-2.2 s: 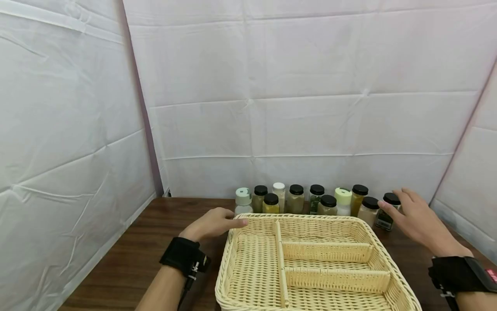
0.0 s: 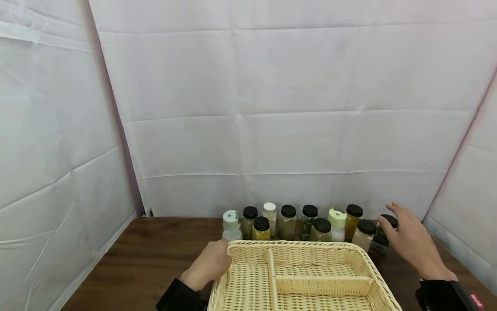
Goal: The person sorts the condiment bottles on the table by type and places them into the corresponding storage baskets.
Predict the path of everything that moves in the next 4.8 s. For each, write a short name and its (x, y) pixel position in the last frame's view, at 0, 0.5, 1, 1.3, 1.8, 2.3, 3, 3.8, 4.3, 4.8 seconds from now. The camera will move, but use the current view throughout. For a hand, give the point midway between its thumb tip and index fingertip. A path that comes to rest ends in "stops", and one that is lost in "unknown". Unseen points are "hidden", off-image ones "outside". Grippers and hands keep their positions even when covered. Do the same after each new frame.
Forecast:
black-lidded jar of green herbs: (383, 234) (382, 234) (383, 233) (383, 232) (384, 233) (389, 221) (393, 208) (373, 214) (367, 223) (360, 229)
right hand: (380, 208) (378, 212) (379, 212) (378, 215) (382, 215) (387, 203) (394, 190) (369, 196) (362, 202) (353, 211)

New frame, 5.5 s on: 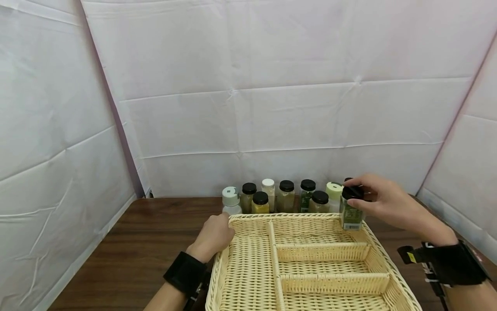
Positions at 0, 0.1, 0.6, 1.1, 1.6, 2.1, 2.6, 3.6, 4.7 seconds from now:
black-lidded jar of green herbs: (352, 208) (351, 210) (348, 220) (347, 223) (347, 224) (347, 225) stops
right hand: (344, 193) (343, 194) (339, 205) (338, 210) (337, 213) (338, 216) (337, 219) (336, 214) (350, 182)

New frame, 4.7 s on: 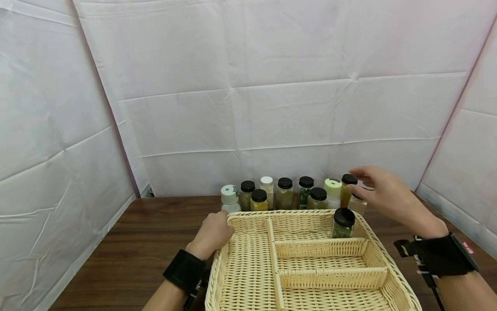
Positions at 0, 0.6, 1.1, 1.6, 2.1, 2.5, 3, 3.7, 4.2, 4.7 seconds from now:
black-lidded jar of beige powder: (358, 204) (358, 204) (358, 204) (358, 201) (360, 202) (360, 201) (360, 201) (361, 201) (364, 199) (368, 196)
right hand: (347, 179) (360, 173) (359, 180) (355, 186) (352, 190) (353, 191) (352, 190) (353, 190) (356, 186) (359, 182)

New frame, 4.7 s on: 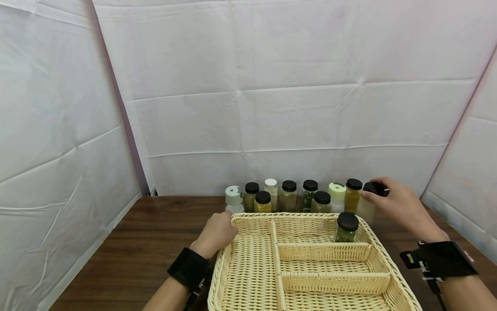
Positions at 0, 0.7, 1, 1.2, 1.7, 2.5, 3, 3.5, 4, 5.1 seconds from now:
black-lidded jar of beige powder: (369, 202) (376, 199) (378, 199) (378, 200) (382, 212) (383, 244) (385, 264) (388, 280) (389, 287) (382, 293)
right hand: (363, 186) (370, 181) (372, 180) (372, 181) (372, 192) (368, 226) (373, 246) (379, 263) (379, 271) (378, 278)

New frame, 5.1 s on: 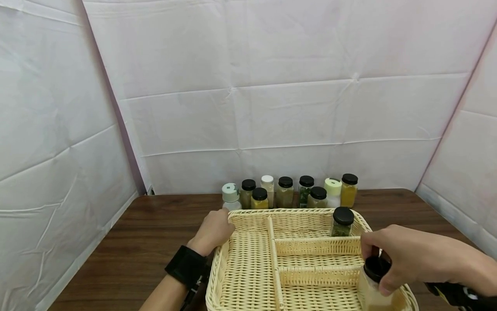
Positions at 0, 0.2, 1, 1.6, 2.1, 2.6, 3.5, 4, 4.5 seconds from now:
right hand: (373, 271) (371, 271) (370, 268) (358, 242) (353, 207) (353, 195) (355, 184) stops

